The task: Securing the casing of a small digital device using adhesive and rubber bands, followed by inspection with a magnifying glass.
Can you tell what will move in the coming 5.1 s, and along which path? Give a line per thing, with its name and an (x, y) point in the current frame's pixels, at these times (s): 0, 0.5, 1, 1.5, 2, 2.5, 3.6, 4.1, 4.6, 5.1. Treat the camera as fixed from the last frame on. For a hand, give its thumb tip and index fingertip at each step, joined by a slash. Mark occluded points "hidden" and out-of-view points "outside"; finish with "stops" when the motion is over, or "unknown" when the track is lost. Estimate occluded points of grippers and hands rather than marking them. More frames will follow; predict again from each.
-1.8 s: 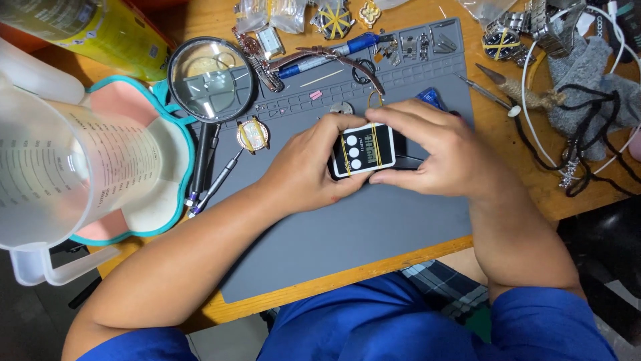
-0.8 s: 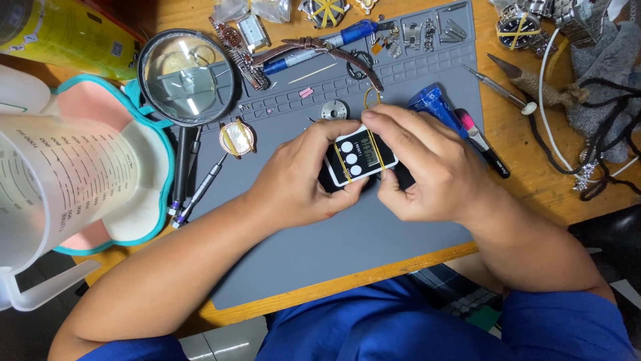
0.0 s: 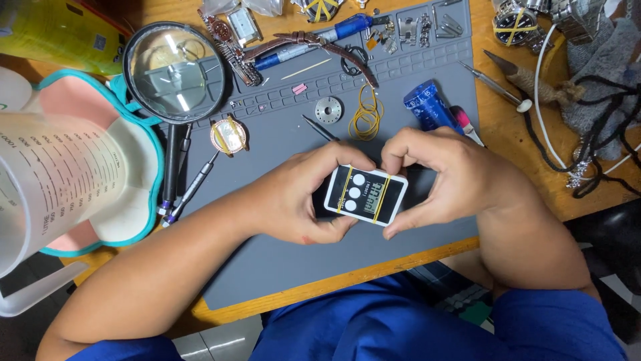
small white and black digital timer: (366, 196) (363, 191) (358, 159) (359, 158) (359, 156) (349, 148) (344, 148) (349, 141) (354, 133) (296, 106)
left hand: (353, 220)/(367, 172) (354, 215)/(362, 166) (360, 187)/(344, 136) (361, 187)/(343, 137) (364, 185)/(341, 141) (358, 177)/(329, 121) (366, 186)/(324, 106) (367, 188)/(330, 98) (351, 169)/(326, 85) (299, 146)/(258, 82)
right hand: (391, 239)/(395, 175) (390, 232)/(393, 164) (380, 171)/(376, 118) (383, 172)/(380, 114) (391, 162)/(381, 113) (375, 166)/(399, 151) (372, 158)/(379, 151) (379, 155)/(399, 113) (433, 110)/(423, 87) (380, 129)/(377, 125)

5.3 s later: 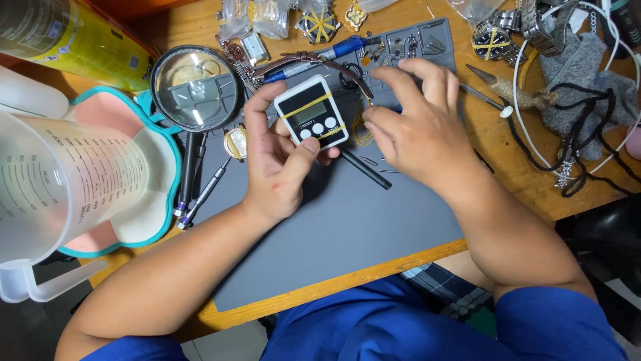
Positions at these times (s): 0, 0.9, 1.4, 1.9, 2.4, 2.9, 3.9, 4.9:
small white and black digital timer: (311, 114) (354, 155) (364, 163) (340, 135) (337, 132) (340, 134) (318, 114) (338, 136)
yellow rubber band: hidden (397, 121) (370, 155) (353, 127) (350, 121) (357, 124) (355, 186) (384, 215)
left hand: (314, 140)/(284, 92) (344, 155)/(343, 139) (359, 164)/(369, 139) (333, 134)/(336, 100) (336, 139)/(324, 98) (351, 165)/(329, 100) (345, 146)/(299, 81) (349, 167)/(330, 103)
right hand: (369, 119)/(376, 118) (396, 131)/(382, 121) (366, 175)/(367, 149) (367, 155)/(371, 154) (369, 151)/(370, 144) (360, 158)/(371, 144) (362, 261)/(382, 221) (398, 325)/(398, 279)

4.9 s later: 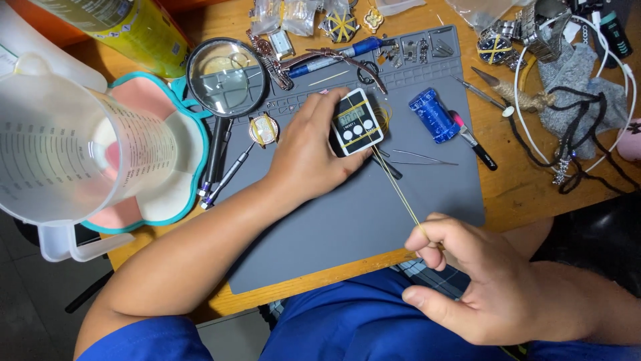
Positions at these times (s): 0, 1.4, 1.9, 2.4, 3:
small white and black digital timer: (356, 122) (374, 171) (381, 188) (382, 170) (379, 161)
yellow rubber band: (399, 191) (384, 173) (387, 186) (384, 172) (397, 182)
left hand: (364, 151)/(349, 91) (372, 207)/(387, 143) (367, 223)/(401, 171) (368, 203)/(405, 151) (354, 186)/(405, 145)
right hand: (411, 291)/(412, 247) (412, 236)/(389, 209) (400, 213)/(395, 208) (371, 217)/(393, 196) (412, 209)/(410, 186)

